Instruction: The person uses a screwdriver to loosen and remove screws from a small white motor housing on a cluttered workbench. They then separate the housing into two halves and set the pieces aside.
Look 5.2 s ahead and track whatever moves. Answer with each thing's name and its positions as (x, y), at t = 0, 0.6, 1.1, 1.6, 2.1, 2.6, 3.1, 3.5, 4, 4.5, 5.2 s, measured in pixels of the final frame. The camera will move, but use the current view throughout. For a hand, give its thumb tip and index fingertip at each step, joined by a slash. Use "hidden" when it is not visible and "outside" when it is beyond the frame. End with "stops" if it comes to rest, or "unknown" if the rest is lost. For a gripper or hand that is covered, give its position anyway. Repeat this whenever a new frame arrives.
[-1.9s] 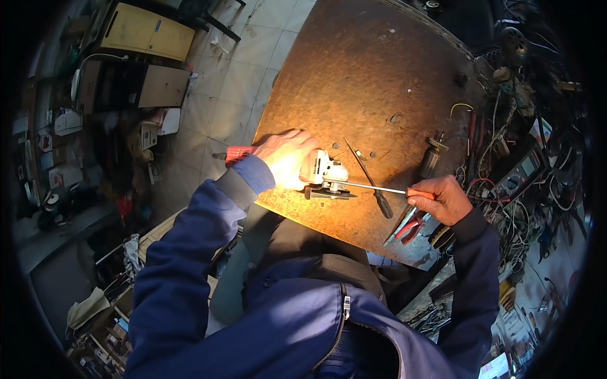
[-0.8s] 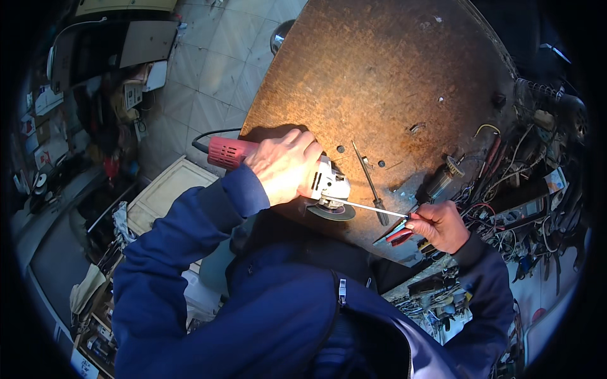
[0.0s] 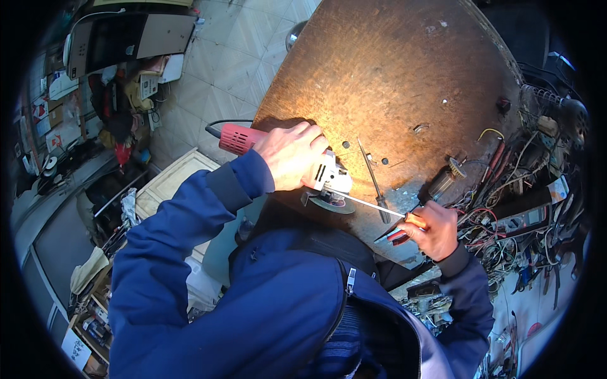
long orange-handled screwdriver: (379, 208) (388, 206) (388, 207) (388, 201) (389, 203) (393, 182) (392, 182) stops
right hand: (401, 227)/(417, 221) (403, 224)/(412, 220) (405, 222)/(411, 218) (407, 219)/(415, 212) (406, 220)/(413, 217) (414, 202)/(418, 199) (412, 202)/(417, 200) (411, 202)/(416, 203) (404, 202)/(417, 205) (403, 199)/(420, 203) (412, 187)/(427, 187)

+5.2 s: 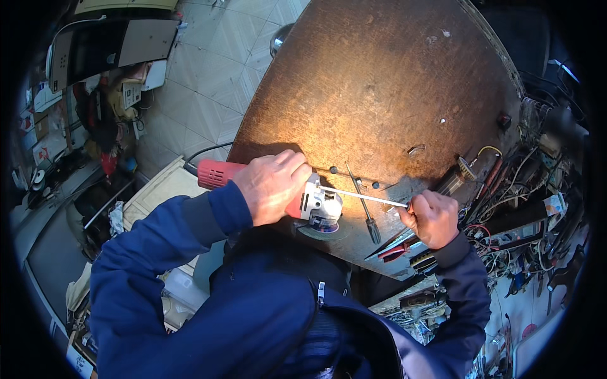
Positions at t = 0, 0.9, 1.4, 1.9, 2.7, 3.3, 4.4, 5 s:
red angle grinder with silver head: (285, 192) (291, 177) (290, 178) (282, 179) (293, 193) (292, 205) stops
long orange-handled screwdriver: (378, 199) (395, 184) (393, 192) (384, 211) (368, 251) (357, 261) (359, 261) (357, 269)
left hand: (287, 191)/(303, 169) (302, 186)/(303, 160) (292, 190)/(298, 157) (278, 187)/(287, 157) (290, 202)/(300, 175) (298, 213)/(302, 194) stops
right hand: (404, 205)/(420, 206) (447, 180)/(443, 196) (440, 195)/(437, 206) (430, 231)/(426, 230) (394, 273)/(395, 266) (388, 282)/(378, 280) (377, 280)/(380, 268) (379, 282)/(385, 279)

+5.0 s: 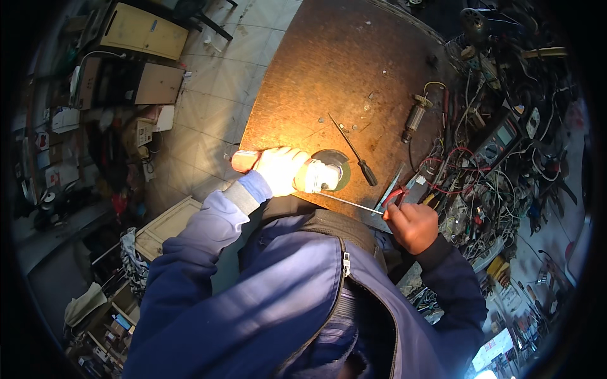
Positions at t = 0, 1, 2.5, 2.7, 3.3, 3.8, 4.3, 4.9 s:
long orange-handled screwdriver: (363, 208) (361, 206) (365, 187) (365, 188) (366, 187) (370, 185) stops
right hand: (388, 217)/(392, 209) (383, 222)/(386, 208) (387, 206)/(392, 198) (387, 206)/(392, 198) (391, 205)/(392, 196) (396, 193)/(394, 203) (400, 193)/(396, 179) (399, 188)/(398, 174)

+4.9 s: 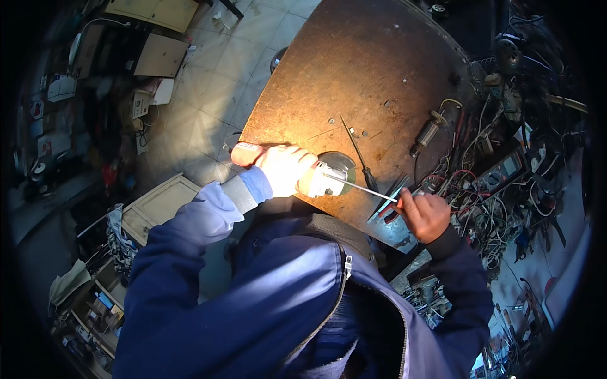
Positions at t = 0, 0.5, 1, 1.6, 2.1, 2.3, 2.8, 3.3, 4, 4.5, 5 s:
long orange-handled screwdriver: (374, 192) (375, 190) (376, 191) (376, 192) (374, 189) (380, 183) (379, 189) (377, 190) (378, 191) (376, 190) (365, 210)
right hand: (401, 205)/(403, 192) (399, 201)/(407, 193) (400, 202)/(406, 188) (399, 206)/(398, 191) (407, 197)/(409, 191) (434, 179)/(427, 182) (426, 200)/(418, 200) (421, 196)/(417, 200) (425, 201)/(423, 195) (422, 203)/(421, 199) (407, 219)/(405, 219)

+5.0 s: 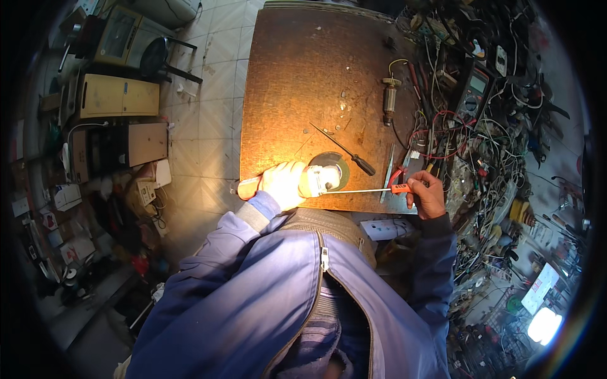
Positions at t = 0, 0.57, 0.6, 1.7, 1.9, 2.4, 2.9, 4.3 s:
long orange-handled screwdriver: (370, 190) (369, 191) (369, 191) (369, 173) (369, 172) (368, 170) (371, 174) (363, 135)
right hand: (410, 180)/(409, 181) (410, 180)/(408, 181) (409, 180)/(408, 181) (406, 160)/(404, 162) (404, 159)/(401, 162) (394, 167)/(394, 169) (392, 167)/(402, 165) (391, 111)/(393, 118)

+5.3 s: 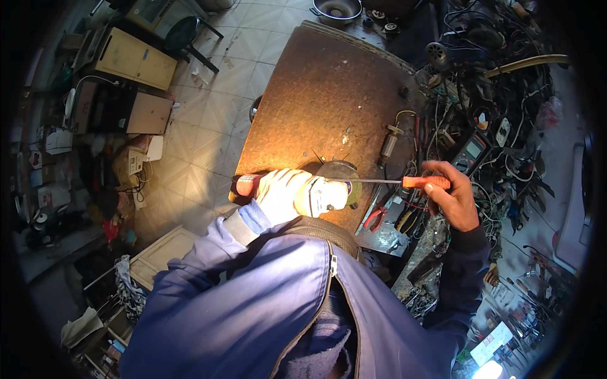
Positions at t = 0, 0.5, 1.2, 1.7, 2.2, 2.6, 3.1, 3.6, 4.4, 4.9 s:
red angle grinder with silver head: (297, 192) (294, 191) (297, 187) (306, 189) (292, 185) (295, 180) (294, 176) (294, 175) (299, 177) (299, 175)
long orange-handled screwdriver: (390, 181) (386, 192) (384, 198) (395, 197) (380, 191) (383, 180) (380, 176) (378, 171) (384, 174) (384, 171)
left hand: (315, 202)/(311, 177) (306, 197)/(305, 174) (309, 202)/(311, 172) (313, 198)/(321, 171) (304, 203)/(306, 168) (306, 197)/(310, 166) (303, 186)/(308, 162) (304, 186)/(307, 160) (309, 188)/(312, 163) (311, 188)/(311, 161)
right hand: (426, 186)/(422, 182) (424, 209)/(424, 190) (409, 222)/(412, 208) (425, 212)/(427, 210) (410, 206)/(412, 193) (428, 172)/(419, 185) (414, 185)/(414, 168) (412, 181)/(411, 166) (422, 177)/(423, 173) (423, 168)/(420, 173)

